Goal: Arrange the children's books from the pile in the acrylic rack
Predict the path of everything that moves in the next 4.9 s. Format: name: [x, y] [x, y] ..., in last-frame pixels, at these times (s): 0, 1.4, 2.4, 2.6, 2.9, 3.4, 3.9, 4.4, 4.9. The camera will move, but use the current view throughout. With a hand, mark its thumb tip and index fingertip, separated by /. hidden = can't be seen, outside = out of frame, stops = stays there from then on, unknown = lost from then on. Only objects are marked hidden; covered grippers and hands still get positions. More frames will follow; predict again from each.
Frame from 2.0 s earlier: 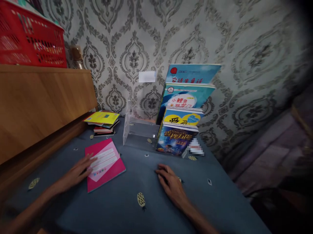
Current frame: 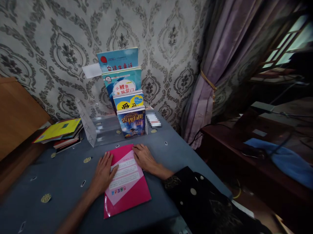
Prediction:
left hand: [116, 166]/[113, 154] [136, 159]/[136, 146] [135, 159]/[138, 153] [136, 159]/[140, 154] [135, 162]/[141, 154] [139, 175]/[144, 164] [143, 196]/[150, 181] [145, 220]/[155, 198] [145, 233]/[151, 199]
right hand: [134, 153]/[131, 151] [139, 148]/[134, 139] [136, 149]/[131, 144] [136, 148]/[131, 144] [135, 149]/[131, 147] [134, 150]/[130, 147] stops

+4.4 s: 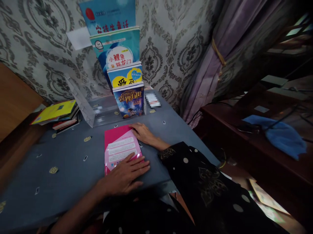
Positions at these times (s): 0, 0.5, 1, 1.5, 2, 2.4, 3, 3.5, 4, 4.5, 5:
left hand: [142, 184]/[152, 168] [142, 192]/[148, 168] [133, 195]/[131, 164] [126, 182]/[127, 160] [129, 186]/[128, 168] [129, 184]/[127, 160] [129, 183]/[127, 160] [128, 181]/[127, 156] [121, 150]/[121, 136] [117, 136]/[115, 127] [118, 139]/[116, 130]
right hand: [133, 130]/[128, 127] [133, 131]/[127, 127] [133, 131]/[127, 129] [130, 135]/[125, 133] [104, 173]/[94, 169] [105, 151]/[98, 146] [115, 136]/[113, 129] [124, 144]/[120, 134] [128, 152]/[121, 141] [133, 171]/[124, 155] [138, 186]/[125, 166]

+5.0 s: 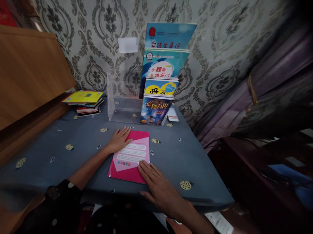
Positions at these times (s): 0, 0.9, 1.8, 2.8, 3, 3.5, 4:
pink children's book: [131, 153] [133, 162] [127, 151] [133, 153] stops
left hand: [132, 139]/[131, 130] [133, 148]/[132, 135] [119, 133]/[131, 139] [119, 132]/[121, 130] [120, 138]/[121, 133] [126, 162]/[126, 145] [125, 143]/[125, 134]
right hand: [142, 190]/[136, 167] [151, 188]/[138, 174] [144, 147]/[139, 144] [146, 148]/[145, 141] [144, 148]/[142, 142] [139, 146]/[138, 137] [132, 148]/[128, 140]

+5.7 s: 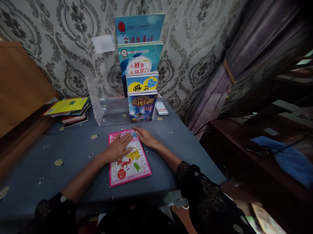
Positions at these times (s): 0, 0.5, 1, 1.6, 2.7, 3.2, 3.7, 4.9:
pink children's book: [127, 157] [127, 155] [127, 154] [128, 156] [126, 154] [125, 156] [125, 156] [118, 156]
left hand: [133, 149]/[134, 137] [140, 164]/[145, 153] [143, 187]/[154, 174] [136, 167]/[144, 159] [123, 136]/[128, 134] stops
right hand: [135, 132]/[131, 128] [135, 132]/[131, 128] [135, 132]/[131, 128] [135, 136]/[130, 130] [105, 188]/[101, 174] [120, 187]/[115, 168] [130, 176]/[125, 159] [131, 143]/[128, 134]

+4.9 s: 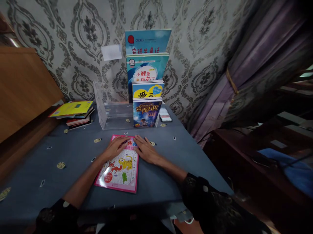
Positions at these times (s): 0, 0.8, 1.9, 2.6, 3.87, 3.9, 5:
pink children's book: [120, 162] [122, 161] [122, 162] [120, 159] [123, 162] [123, 162] [130, 143]
left hand: [126, 143]/[130, 138] [132, 144]/[134, 139] [136, 150]/[142, 145] [134, 192]/[146, 186] unknown
right hand: [134, 148]/[131, 140] [139, 136]/[136, 132] [139, 139]/[134, 136] [137, 145]/[134, 137] [131, 165]/[131, 139] [131, 165]/[132, 138] [142, 141]/[139, 138]

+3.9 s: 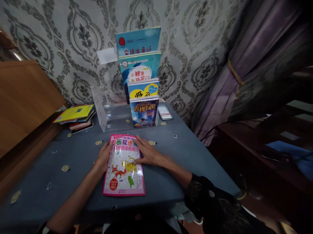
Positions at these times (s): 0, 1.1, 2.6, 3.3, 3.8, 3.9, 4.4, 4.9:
pink children's book: [124, 163] [128, 144] [129, 141] [124, 137] [121, 142] stops
right hand: [132, 165]/[132, 139] [140, 142]/[138, 139] [138, 152]/[132, 144] [138, 149]/[131, 144] [139, 148]/[133, 142] [138, 148]/[133, 141] [138, 153]/[136, 143] [137, 153]/[135, 144]

